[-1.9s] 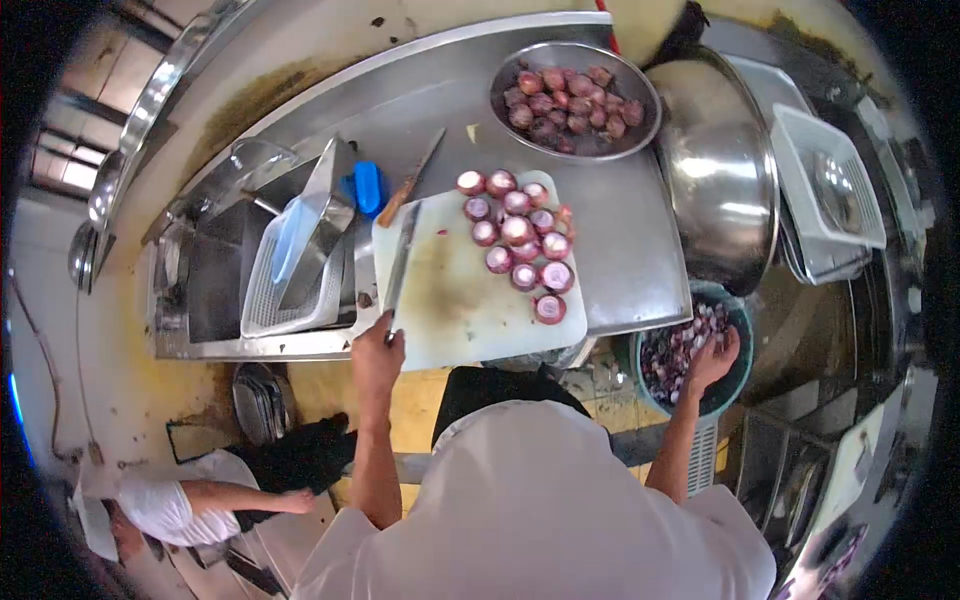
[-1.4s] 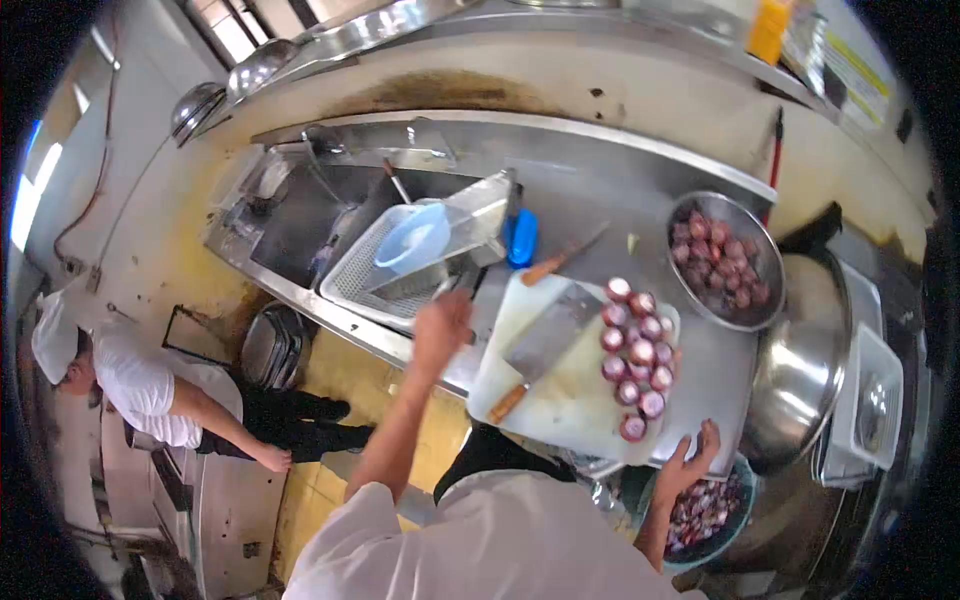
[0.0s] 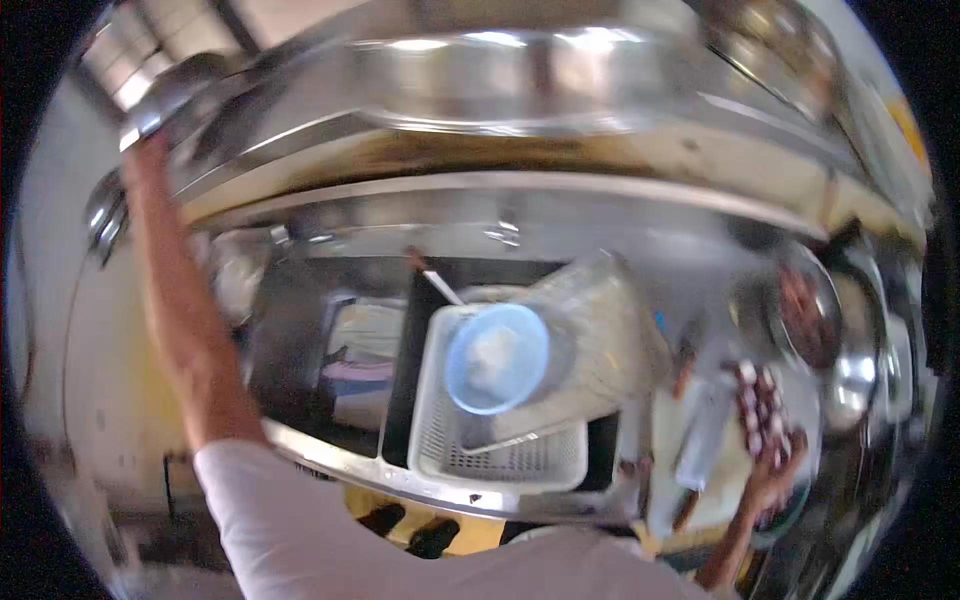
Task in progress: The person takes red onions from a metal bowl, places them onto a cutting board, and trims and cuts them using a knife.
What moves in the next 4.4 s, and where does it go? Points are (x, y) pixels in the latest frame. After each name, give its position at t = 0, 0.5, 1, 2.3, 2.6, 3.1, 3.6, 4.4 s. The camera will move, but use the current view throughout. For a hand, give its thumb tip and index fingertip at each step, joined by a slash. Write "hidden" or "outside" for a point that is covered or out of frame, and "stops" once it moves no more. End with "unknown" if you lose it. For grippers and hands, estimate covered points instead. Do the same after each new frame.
pointed wooden-handled knife: (687, 357) (687, 357) (687, 357) (807, 465) (803, 460) (774, 435) (722, 347) (685, 305)
empty steel bowl: (177, 99) (177, 176) (384, 569) (718, 292) (715, 282) (707, 284) stops
left hand: (161, 125)/(146, 126) (287, 221)/(264, 202) (484, 511)/(379, 444) (725, 353)/(735, 346) (718, 370)/(728, 355) (708, 528)/(698, 521) (722, 382)/(714, 370) (719, 456)/(710, 453)
right hand: (777, 443)/(798, 432) (805, 464)/(816, 455) (717, 394)/(714, 393) (800, 484)/(810, 480) (799, 476)/(811, 470) (772, 462)/(782, 449) (747, 435)/(765, 406) (809, 336)/(808, 329)

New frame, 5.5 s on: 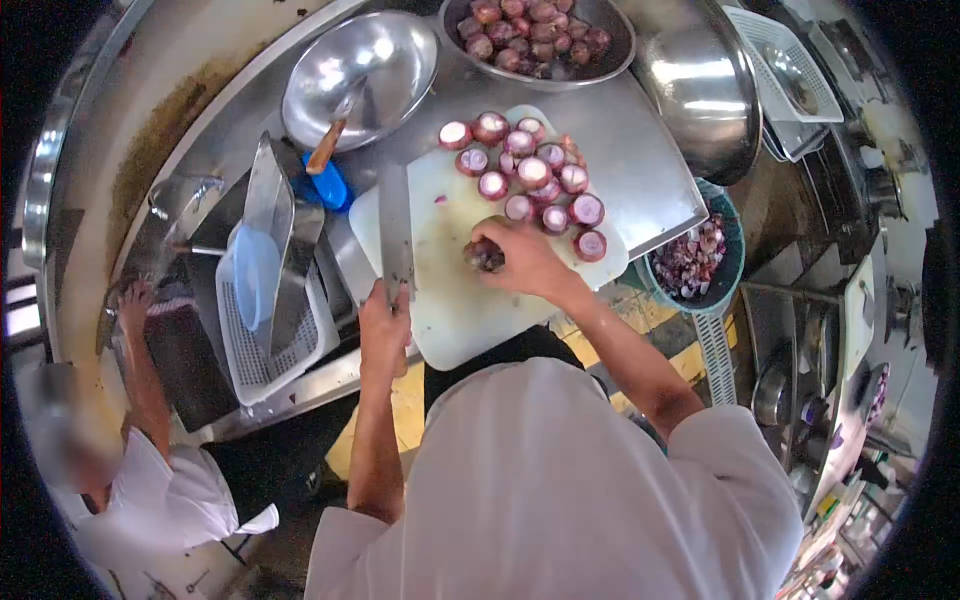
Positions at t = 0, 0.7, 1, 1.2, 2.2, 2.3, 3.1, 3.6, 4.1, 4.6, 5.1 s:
wooden-handled cleaver: (396, 240) (450, 298) (464, 260) (457, 270) (469, 308) (477, 288) (457, 269) (436, 268) (435, 258) (453, 294) (467, 267)
red onion: (485, 253) (477, 272) (480, 277) (488, 276) (494, 277) (493, 279) (554, 253) stops
red onion: hidden hidden hidden hidden hidden hidden hidden (473, 29) (486, 223) (487, 262) (495, 271)
left hand: (405, 295)/(399, 293) (437, 376)/(426, 365) (452, 334)/(442, 327) (444, 338)/(435, 331) (450, 389)/(443, 379) (455, 373)/(451, 365) (446, 334)/(440, 337) (434, 328)/(429, 331) (426, 327)/(421, 323) (424, 375)/(418, 367) (443, 338)/(436, 329)
right hand: (489, 273)/(478, 236) (481, 283)/(469, 258) (485, 293)/(476, 268) (496, 290)/(492, 262) (496, 291)/(490, 262) (497, 291)/(492, 266) (551, 148)/(553, 125) (475, 40)/(463, 33) (491, 238)/(485, 200) (489, 280)/(483, 247) (497, 289)/(497, 262)

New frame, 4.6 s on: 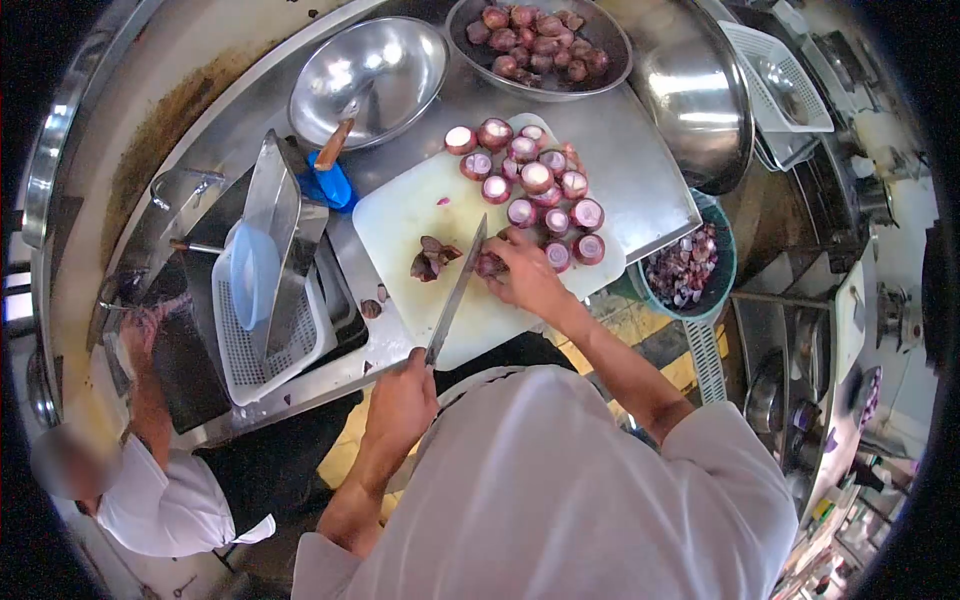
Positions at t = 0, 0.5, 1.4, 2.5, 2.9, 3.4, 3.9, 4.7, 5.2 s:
wooden-handled cleaver: (456, 294) (468, 270) (460, 311) (463, 284) (453, 273) (450, 267) (458, 301) (453, 285) (465, 309)
red onion: (489, 264) (497, 273) (492, 274) (570, 204) stops
red onion: hidden hidden hidden hidden (578, 51) (489, 256) (490, 260) (496, 261) (497, 267)
left hand: (428, 371)/(422, 364) (445, 337)/(439, 328) (436, 390)/(428, 379) (448, 345)/(441, 345) (445, 337)/(436, 335) (439, 331)/(432, 328) (441, 381)/(432, 369) (442, 352)/(435, 345) (443, 384)/(433, 379)
right hand: (493, 280)/(488, 247) (500, 289)/(501, 262) (499, 294)/(492, 262) (594, 97)/(604, 79) (577, 64)/(586, 48) (488, 276)/(485, 244) (496, 274)/(487, 246) (495, 282)/(494, 248) (501, 282)/(498, 253)

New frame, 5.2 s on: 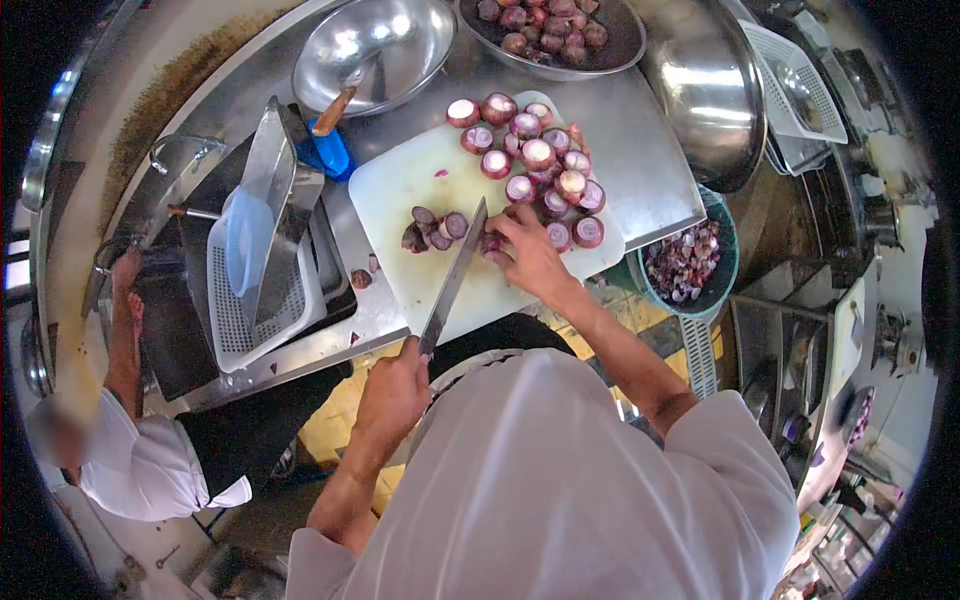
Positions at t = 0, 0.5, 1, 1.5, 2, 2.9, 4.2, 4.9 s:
wooden-handled cleaver: (453, 282) (471, 260) (463, 259) (460, 267) (458, 264) (446, 283) (460, 288) (420, 262)
red onion: (490, 243) (491, 250) (507, 160) (492, 135) stops
red onion: hidden hidden hidden hidden (567, 35) (482, 247) (493, 255) (470, 203)
left hand: (425, 359)/(415, 352) (442, 331)/(437, 324) (441, 324)/(432, 314) (442, 328)/(435, 321) (435, 326)/(426, 320) (419, 361)/(413, 352) (435, 364)/(426, 354) (419, 325)/(411, 324)
right hand: (494, 257)/(492, 228) (498, 264)/(492, 236) (505, 183)/(521, 147) (561, 38)/(570, 32) (552, 38)/(558, 36) (485, 263)/(481, 235) (494, 267)/(492, 244) (475, 222)/(474, 203)

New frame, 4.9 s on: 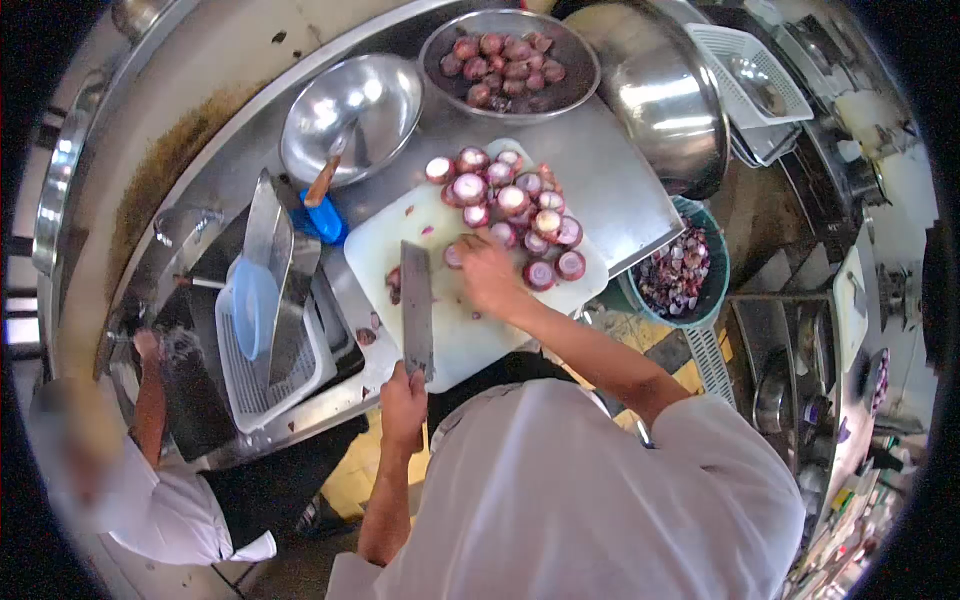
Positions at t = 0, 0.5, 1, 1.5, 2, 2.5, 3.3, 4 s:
wooden-handled cleaver: (417, 315) (417, 316) (417, 315) (416, 311) (439, 339) (453, 309) (443, 326) (456, 315)
red onion: (456, 255) (437, 217) stops
red onion: hidden hidden (491, 88) (468, 271) (469, 298) (467, 299) (477, 297) (476, 300)
left hand: (423, 373)/(416, 373) (421, 377)/(413, 374) (421, 379)/(411, 372) (415, 374)/(406, 368) (426, 412)/(417, 400) (439, 387)/(434, 373) (427, 396)/(418, 388) (442, 382)/(435, 376)
right hand: (463, 272)/(460, 255) (483, 91)/(496, 87) (492, 93)/(497, 86) (470, 283)/(464, 256) (472, 316)/(467, 286) (471, 317)/(467, 287) (478, 309)/(477, 282) (482, 312)/(476, 288)

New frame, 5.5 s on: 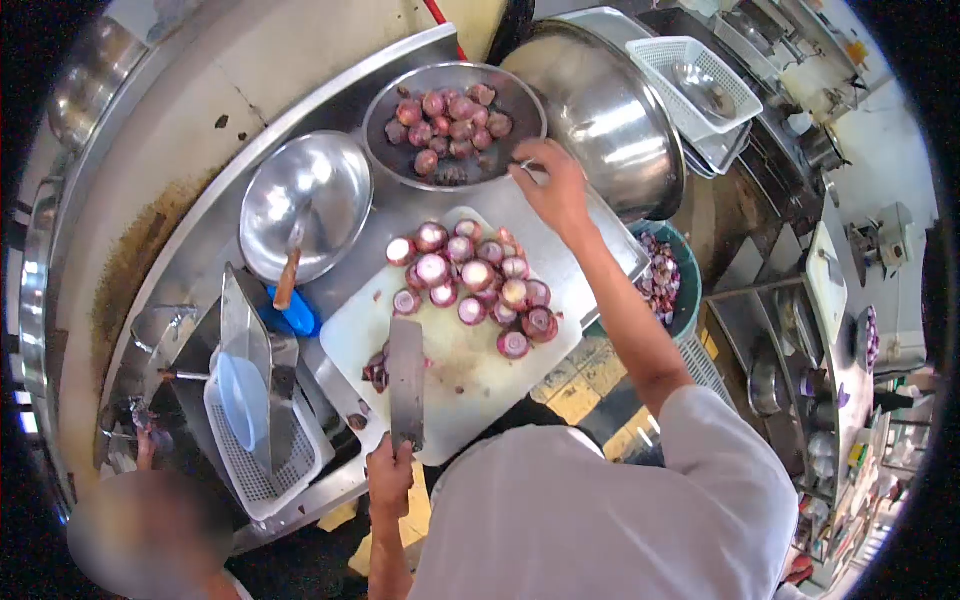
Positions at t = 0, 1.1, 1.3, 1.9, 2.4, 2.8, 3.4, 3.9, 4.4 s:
wooden-handled cleaver: (406, 387) (409, 378) (418, 393) (430, 370) (425, 380) (427, 379) (424, 382) (434, 417) (441, 386)
red onion: hidden (445, 358) (447, 359) (453, 367) (455, 370) (444, 384) (459, 375) stops
left hand: (411, 444)/(407, 440) (409, 441)/(401, 435) (414, 461)/(405, 455) (429, 437)/(420, 424) (425, 441)/(415, 430) (426, 440)/(416, 428) (425, 442)/(416, 432) (426, 486)/(416, 472) (432, 457)/(424, 444)
right hand: (512, 176)/(522, 157) (453, 372)/(441, 348) (454, 370)/(443, 345) (459, 381)/(449, 355) (461, 381)/(450, 359) (463, 387)/(446, 367) stops

